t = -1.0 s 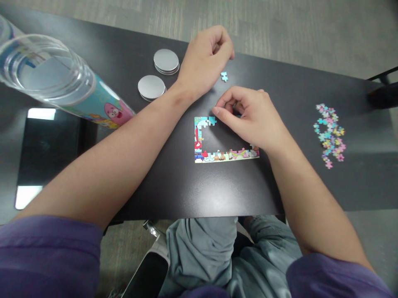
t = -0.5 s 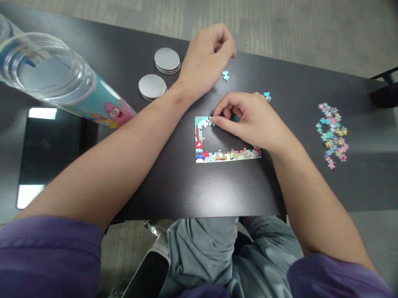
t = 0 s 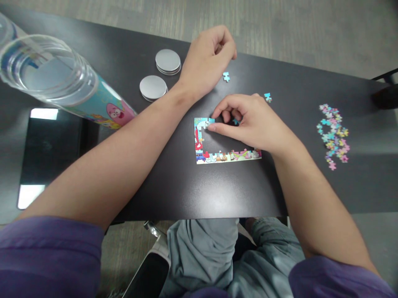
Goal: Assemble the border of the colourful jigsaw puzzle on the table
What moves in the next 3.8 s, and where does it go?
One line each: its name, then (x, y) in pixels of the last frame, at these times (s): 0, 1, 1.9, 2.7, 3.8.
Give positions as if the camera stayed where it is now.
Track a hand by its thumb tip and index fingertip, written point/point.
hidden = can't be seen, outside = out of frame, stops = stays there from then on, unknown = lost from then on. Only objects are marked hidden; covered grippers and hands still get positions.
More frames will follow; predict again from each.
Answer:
right hand: (210, 130)/(215, 123) (214, 125)/(215, 122) (215, 126)/(210, 127) (218, 128)/(211, 129) (267, 100)/(270, 95)

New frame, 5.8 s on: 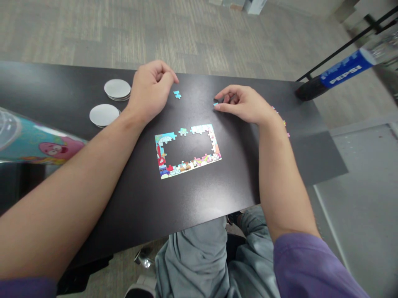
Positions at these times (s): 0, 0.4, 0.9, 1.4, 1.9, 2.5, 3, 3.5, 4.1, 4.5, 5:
green-teal edge puzzle piece: (183, 132) (183, 132) (183, 132) (183, 132) (181, 129) (178, 132) (177, 129) (187, 115) stops
turquoise edge puzzle piece: (216, 105) (219, 107) (175, 138) stops
left hand: (166, 82)/(176, 83) (172, 81)/(177, 85) (165, 82)/(176, 84) (166, 81)/(176, 84) (167, 81)/(177, 84) (166, 80)/(176, 84) (166, 80)/(177, 84) (167, 80)/(176, 83) (167, 80)/(177, 83) (168, 84)/(176, 84) (173, 95)/(179, 83)
right hand: (215, 111)/(217, 102) (212, 117)/(220, 105) (175, 137)/(177, 135) (182, 132)/(185, 125) (180, 131)/(181, 127) (176, 135)/(179, 135) (177, 130)/(181, 130) (190, 115)/(189, 113) (196, 105)/(202, 104) (199, 99)/(203, 102) (199, 102)/(201, 103)

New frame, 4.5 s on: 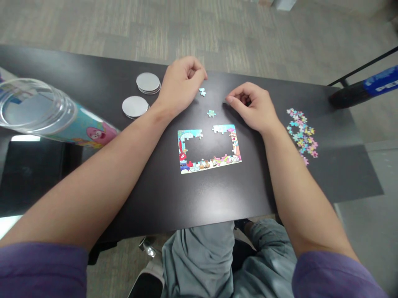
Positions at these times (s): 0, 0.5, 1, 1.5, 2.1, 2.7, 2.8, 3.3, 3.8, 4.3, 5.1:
green-teal edge puzzle piece: (211, 113) (211, 113) (211, 113) (211, 114) (206, 123) (205, 133) stops
left hand: (197, 80)/(204, 81) (200, 92)/(207, 80) (208, 96)/(209, 89) (204, 96)/(205, 94) stops
right hand: (226, 98)/(228, 101) (225, 101)/(226, 102) (225, 101)/(226, 102) (214, 114)/(217, 106) (208, 124)/(212, 123) (208, 133)/(206, 130) (207, 133)/(205, 130) (206, 131)/(204, 130) (204, 134)/(204, 130) (212, 118)/(214, 116) (223, 103)/(225, 98)

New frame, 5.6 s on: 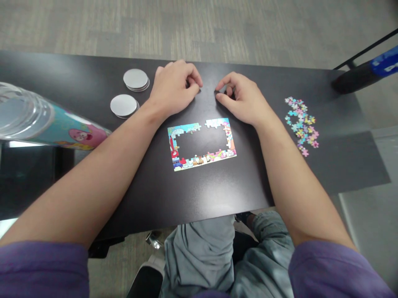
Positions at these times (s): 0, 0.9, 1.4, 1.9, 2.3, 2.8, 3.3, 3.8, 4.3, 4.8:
light blue edge puzzle piece: (200, 89) (195, 84) (198, 86) (204, 90) (206, 87) (211, 96) (203, 116) (201, 125) stops
left hand: (193, 87)/(201, 88) (197, 88)/(199, 85) (201, 89)/(196, 81) (203, 92)/(203, 88) (207, 93)/(205, 88) (215, 92)/(212, 89) (209, 75)/(207, 78) (208, 74)/(208, 81) (205, 77)/(206, 82) (203, 78)/(206, 83)
right hand: (216, 97)/(216, 92) (218, 97)/(217, 92) (220, 97)/(217, 92) (243, 69)/(241, 67) (232, 75)/(237, 77) (209, 96)/(216, 92) (204, 120)/(206, 115) (204, 126)/(206, 126) (203, 124)/(205, 121) (212, 131)/(213, 123)

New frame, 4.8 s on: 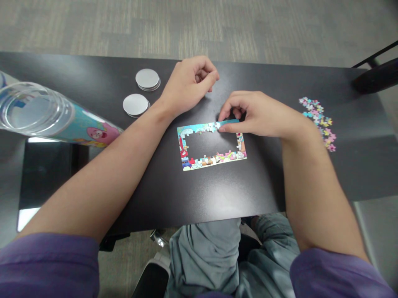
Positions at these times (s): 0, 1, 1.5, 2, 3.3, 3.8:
left hand: (215, 77)/(217, 82) (214, 78)/(216, 83) (215, 79)/(217, 83) (213, 80)/(216, 83) (211, 80)/(216, 83) (207, 82)/(216, 83)
right hand: (222, 131)/(223, 123) (219, 131)/(220, 124) (217, 133)/(218, 127) (211, 134)/(211, 128) (216, 121)/(217, 120) (215, 127)/(214, 120)

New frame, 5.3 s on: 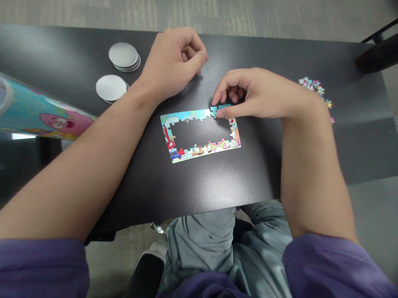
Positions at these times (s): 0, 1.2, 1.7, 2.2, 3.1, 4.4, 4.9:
right hand: (219, 117)/(216, 107) (222, 106)/(221, 102) (220, 104)/(221, 101) (220, 102)/(221, 100) (218, 103)/(219, 100) stops

